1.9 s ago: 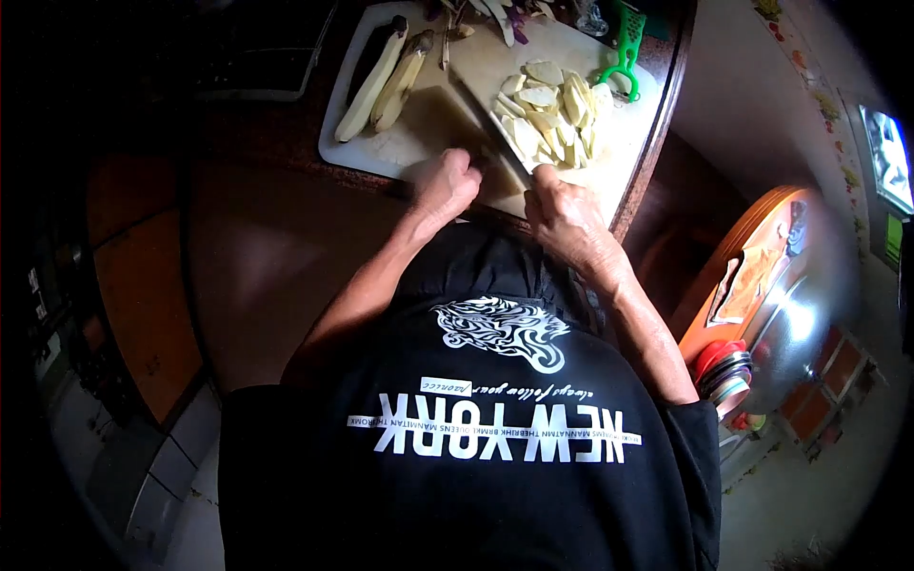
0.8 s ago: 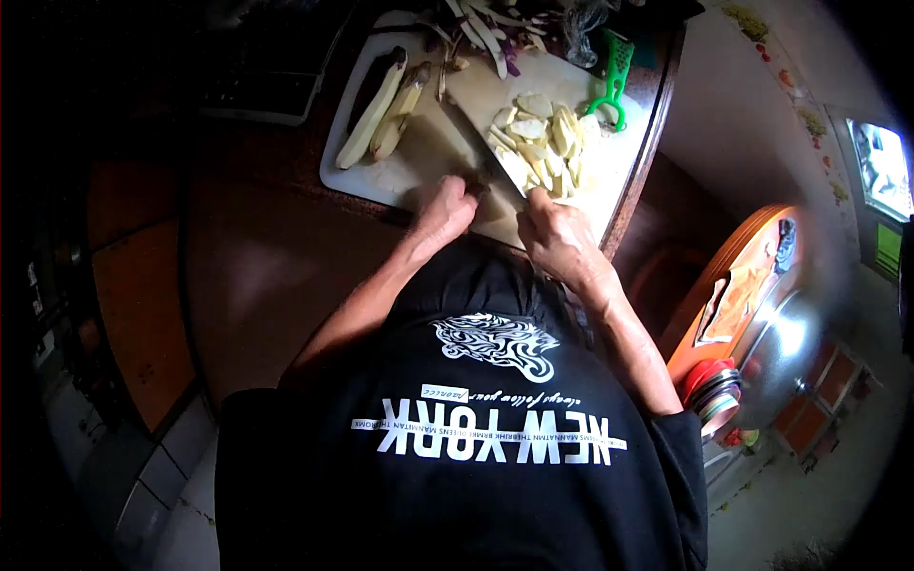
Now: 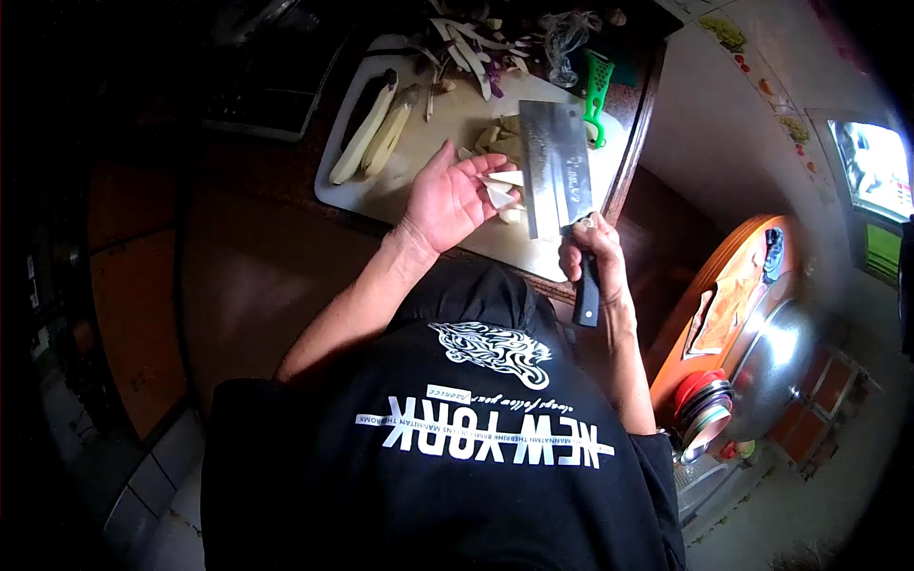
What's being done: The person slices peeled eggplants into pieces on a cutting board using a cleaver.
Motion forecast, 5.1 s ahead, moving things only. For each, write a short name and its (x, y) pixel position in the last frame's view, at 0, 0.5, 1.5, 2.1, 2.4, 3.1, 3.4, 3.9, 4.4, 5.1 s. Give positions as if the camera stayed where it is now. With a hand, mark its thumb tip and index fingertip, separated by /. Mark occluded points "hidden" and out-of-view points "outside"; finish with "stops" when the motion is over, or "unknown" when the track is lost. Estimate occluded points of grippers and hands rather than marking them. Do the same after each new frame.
cleaver with black handle: (557, 171) (579, 177) (553, 174) (563, 169) (542, 162) (551, 151) (537, 168) (481, 224) (502, 197) (502, 197)
shorter peeled eggplant: (388, 134) (388, 134) (401, 123) (408, 145) (411, 134) (436, 124) (427, 130) (376, 153) (405, 195) (418, 196)
pile of eggplant slices: (503, 168) (515, 169) (506, 166) (506, 166) (506, 166) (506, 166) (506, 166) (506, 166) (525, 169) (525, 166)
left hand: (447, 140)/(504, 158) (440, 121)/(501, 131) (401, 145)/(382, 122) (400, 129)/(411, 115) (393, 106)/(429, 113) (400, 101)/(427, 87) (384, 131)/(402, 113) (338, 159)/(356, 148) (384, 190)/(383, 174) (418, 215)/(420, 178)
right hand: (579, 225)/(578, 231) (588, 232)/(585, 232) (568, 253)/(576, 249) (569, 250)/(578, 241) (565, 243)/(570, 223) (573, 236)/(581, 215) (560, 252)/(566, 233) (536, 273)/(542, 264) (537, 259)/(546, 254) (538, 261)/(547, 256)

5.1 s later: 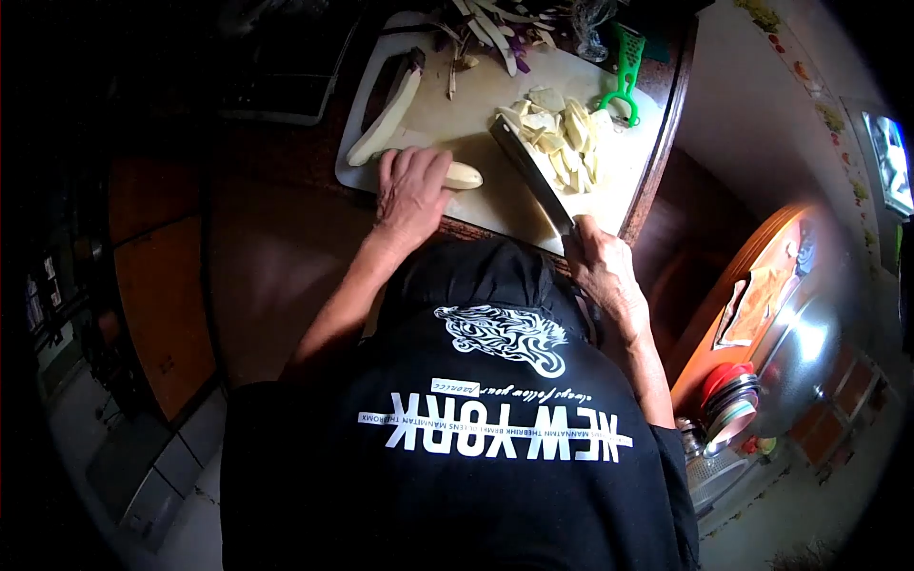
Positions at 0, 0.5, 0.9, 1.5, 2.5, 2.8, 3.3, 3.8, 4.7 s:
cleaver with black handle: (533, 174) (500, 188) (472, 165) (557, 145) (459, 175) (496, 170) (567, 170) (602, 179) (541, 164)
shorter peeled eggplant: (446, 173) (447, 168) (443, 168) (428, 189) (434, 177) (425, 197) (455, 173) (482, 106) (457, 157)
left hand: (446, 192)/(446, 155) (448, 186)/(447, 160) (435, 188)/(432, 174) (443, 202)/(421, 163) (425, 200)/(419, 189) (428, 212)/(411, 183) (462, 191)/(446, 158) (471, 127)/(470, 92) (476, 175)/(451, 142)
right hand: (570, 241)/(579, 236) (550, 254)/(557, 249) (519, 230)/(528, 226) (571, 222)/(579, 220) (516, 234)/(520, 232) (531, 239)/(543, 233) (579, 244)/(578, 236) (598, 254)/(601, 245) (576, 232)/(584, 225)

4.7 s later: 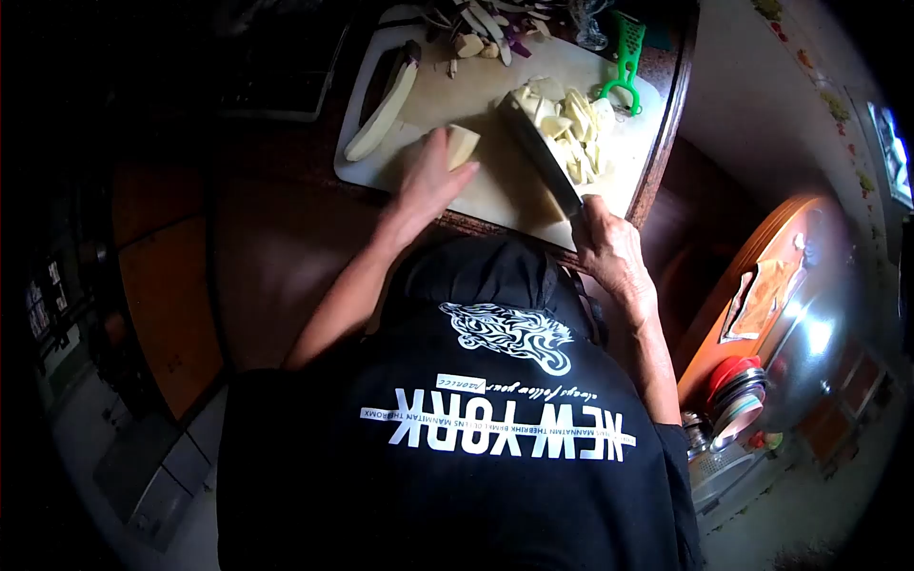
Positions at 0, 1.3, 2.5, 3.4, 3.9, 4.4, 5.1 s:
cleaver with black handle: (543, 154) (532, 171) (514, 137) (496, 149) (481, 155) (518, 144) (504, 144)
shorter peeled eggplant: (458, 148) (458, 149) (475, 162) (467, 163) (462, 164) (481, 164) (476, 164)
left hand: (478, 166)/(453, 134) (470, 154)/(449, 137) (477, 171)/(458, 160) (463, 174)/(451, 156) (457, 175)/(447, 157) (483, 170)/(467, 155) (471, 167)/(460, 158)
right hand: (579, 221)/(587, 215) (565, 239)/(568, 226) (535, 217)/(549, 213) (525, 216)/(537, 220) (517, 221)/(529, 224) (546, 216)/(554, 218) (530, 215)/(540, 216)

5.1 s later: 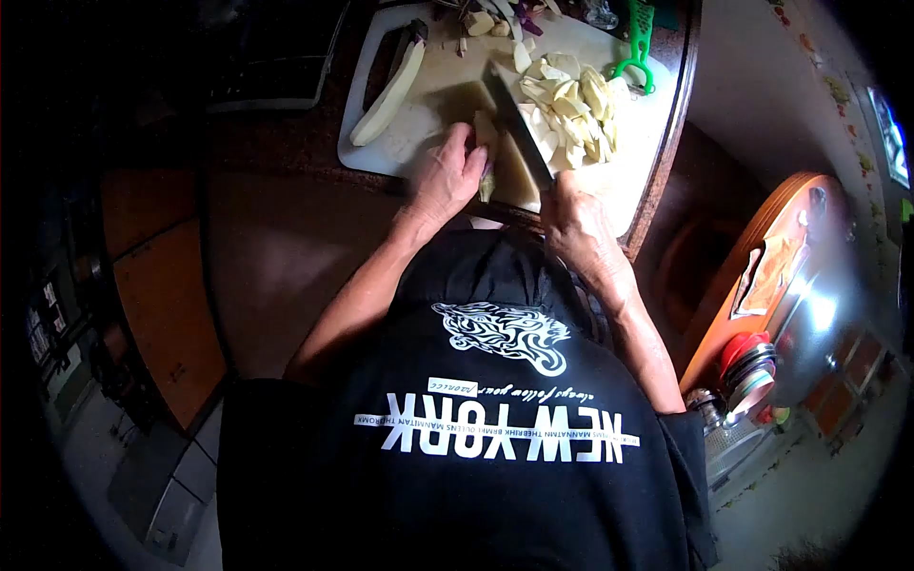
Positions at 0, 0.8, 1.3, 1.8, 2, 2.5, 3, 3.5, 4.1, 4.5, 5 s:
cleaver with black handle: (518, 124) (489, 132) (508, 134) (543, 134) (516, 146) (503, 132) (506, 145) (526, 129) (507, 126) (520, 141) (517, 132)
left hand: (481, 150)/(467, 141) (475, 172)/(454, 156) (481, 166)/(460, 160) (489, 165)/(468, 160) (480, 167)/(465, 155) (481, 167)/(465, 162) (485, 166)/(468, 159) (491, 166)/(469, 158) (492, 170)/(478, 160) stops
right hand: (549, 200)/(560, 200) (529, 200)/(542, 203) (548, 207)/(559, 206) (568, 206)/(580, 207) (558, 224)/(571, 223) (542, 200)/(555, 203) (549, 213)/(563, 209) (558, 201)/(570, 201) (548, 196)/(558, 194) (567, 213)/(577, 213) (563, 204)/(574, 203)

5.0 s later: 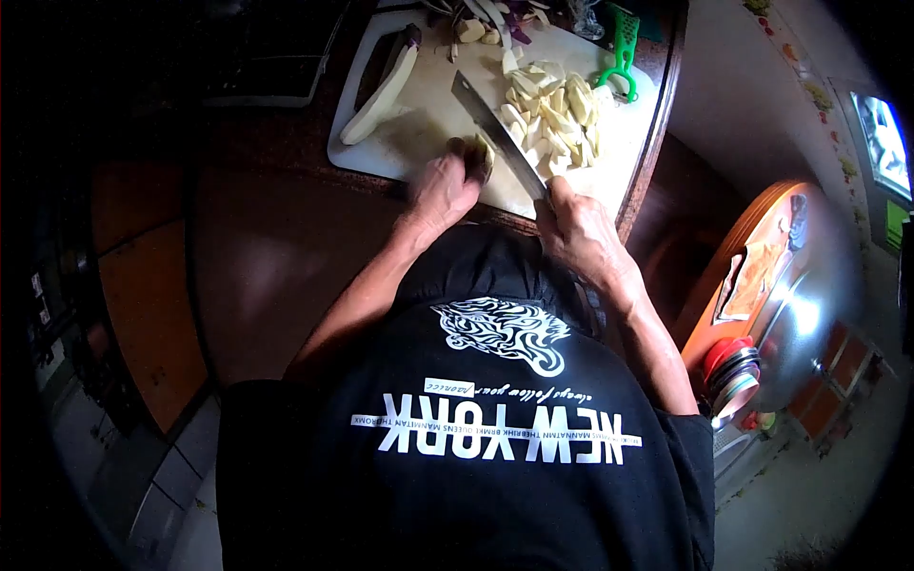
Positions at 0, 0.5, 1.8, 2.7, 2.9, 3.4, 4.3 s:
cleaver with black handle: (500, 134) (487, 127) (553, 127) (485, 147) (486, 146) (458, 135) (571, 133)
shorter peeled eggplant: (478, 156) (475, 162) (468, 150) (462, 155) (459, 156) (453, 161) hidden
left hand: (476, 170)/(461, 160) (478, 174)/(460, 165) (467, 160)/(464, 148) (462, 159)/(457, 155) (460, 159)/(455, 153) (446, 173)/(435, 169) outside
right hand: (544, 206)/(555, 205) (531, 193)/(544, 193) (573, 204)/(584, 202) (539, 216)/(553, 211) (540, 214)/(555, 208) (514, 194)/(527, 195) (589, 216)/(593, 202)

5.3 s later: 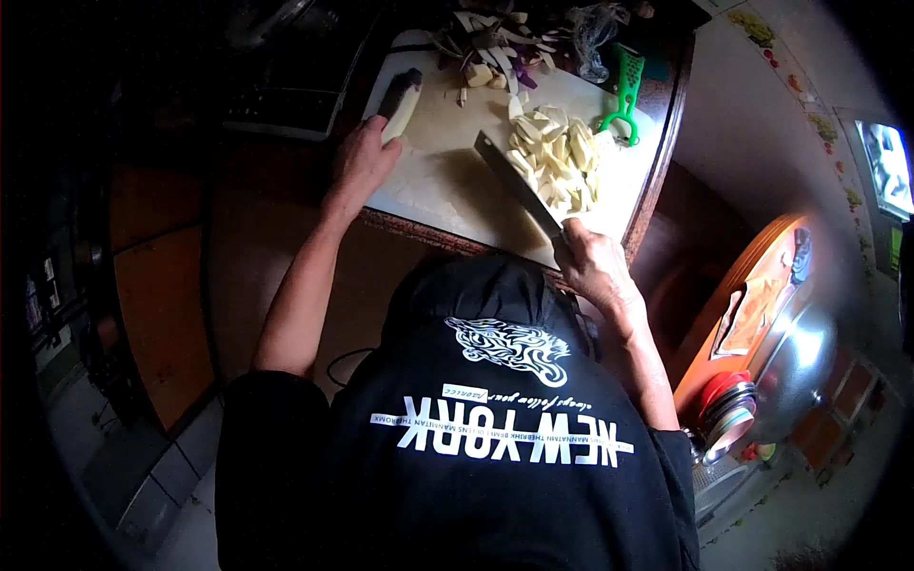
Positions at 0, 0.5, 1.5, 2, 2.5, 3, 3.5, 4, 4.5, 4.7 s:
cleaver with black handle: (520, 186) (522, 187) (522, 186) (513, 173) (491, 175) (487, 182) (491, 180) (497, 167) (474, 183) (463, 167)
long curved peeled eggplant: (396, 118) (409, 159) (442, 174) (452, 175) (463, 190) (448, 198) (475, 200) (468, 204) (471, 208) (466, 214)
left hand: (401, 140)/(385, 128) (394, 153)/(409, 140) (437, 189)/(436, 155) (456, 181)/(436, 165) (468, 192)/(449, 168) (449, 194)/(429, 169) (472, 199)/(460, 180) (468, 198)/(449, 168) (468, 204)/(460, 183) (460, 208)/(439, 184)
right hand: (558, 249)/(568, 240) (557, 247)/(568, 245) (556, 247)/(567, 245) (542, 241)/(555, 240) (524, 247)/(537, 243) (520, 250)/(532, 248) (527, 250)/(536, 245) (524, 236)/(536, 236) (514, 251)/(527, 249) (503, 230)/(513, 229)

